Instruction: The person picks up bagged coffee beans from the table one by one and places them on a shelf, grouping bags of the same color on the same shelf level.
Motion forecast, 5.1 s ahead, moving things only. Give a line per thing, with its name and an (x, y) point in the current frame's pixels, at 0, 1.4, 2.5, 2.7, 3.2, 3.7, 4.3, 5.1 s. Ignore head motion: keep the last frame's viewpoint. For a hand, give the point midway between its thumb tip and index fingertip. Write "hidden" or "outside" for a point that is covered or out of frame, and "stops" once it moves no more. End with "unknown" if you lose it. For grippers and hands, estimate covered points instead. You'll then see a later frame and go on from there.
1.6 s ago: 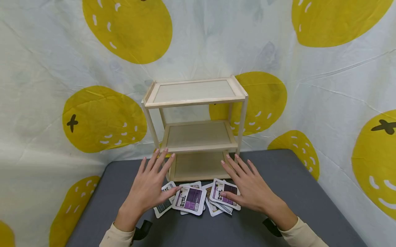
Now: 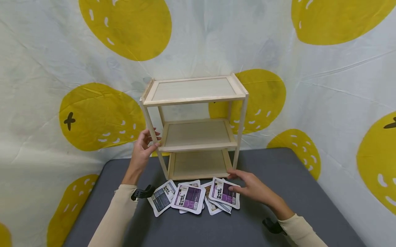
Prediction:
purple and white coffee bag: (225, 193) (225, 193) (231, 196) (230, 198) (230, 198) (228, 198) (229, 198) (231, 194)
right hand: (232, 181) (231, 191) (236, 185) (235, 189) (235, 191) (236, 191) (234, 190) (237, 187)

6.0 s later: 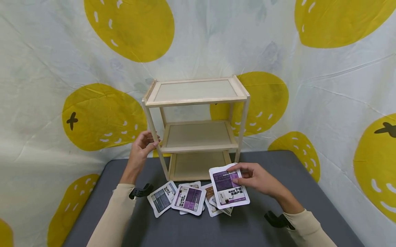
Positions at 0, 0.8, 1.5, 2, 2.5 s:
purple and white coffee bag: (229, 186) (227, 168) (226, 150) (225, 133) (226, 120)
right hand: (236, 178) (235, 160) (235, 141) (235, 125) (236, 111)

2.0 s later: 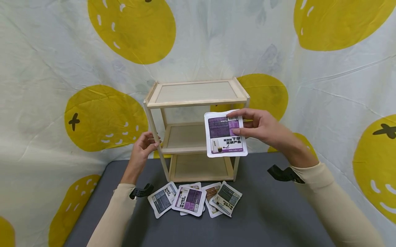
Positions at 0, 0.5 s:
purple and white coffee bag: (225, 134) (226, 120)
right hand: (235, 126) (237, 112)

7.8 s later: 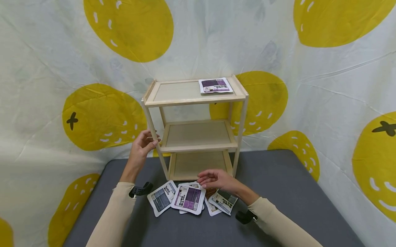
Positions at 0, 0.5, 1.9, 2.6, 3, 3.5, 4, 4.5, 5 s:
purple and white coffee bag: (189, 199) (189, 199) (188, 203) (201, 204) (200, 205) (201, 202) (202, 198) (203, 197) (206, 196)
right hand: (203, 183) (200, 188) (197, 196) (201, 191) (201, 198) (202, 197) (203, 192) (205, 192) (207, 189)

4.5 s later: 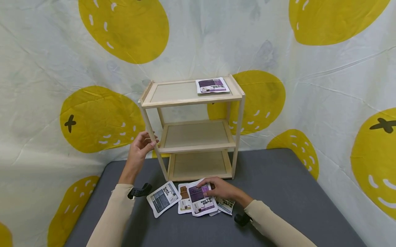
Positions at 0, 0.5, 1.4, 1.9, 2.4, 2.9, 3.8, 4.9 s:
purple and white coffee bag: (202, 198) (204, 196) (206, 191) (205, 188) (205, 185) (205, 181) (204, 171) (202, 152)
right hand: (204, 192) (206, 189) (209, 184) (210, 181) (211, 178) (211, 175) (211, 165) (211, 144)

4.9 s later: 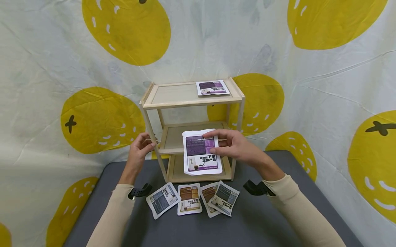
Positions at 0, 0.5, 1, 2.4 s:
purple and white coffee bag: (202, 152) (201, 145) (199, 138) (191, 110)
right hand: (211, 145) (211, 138) (209, 130) (201, 102)

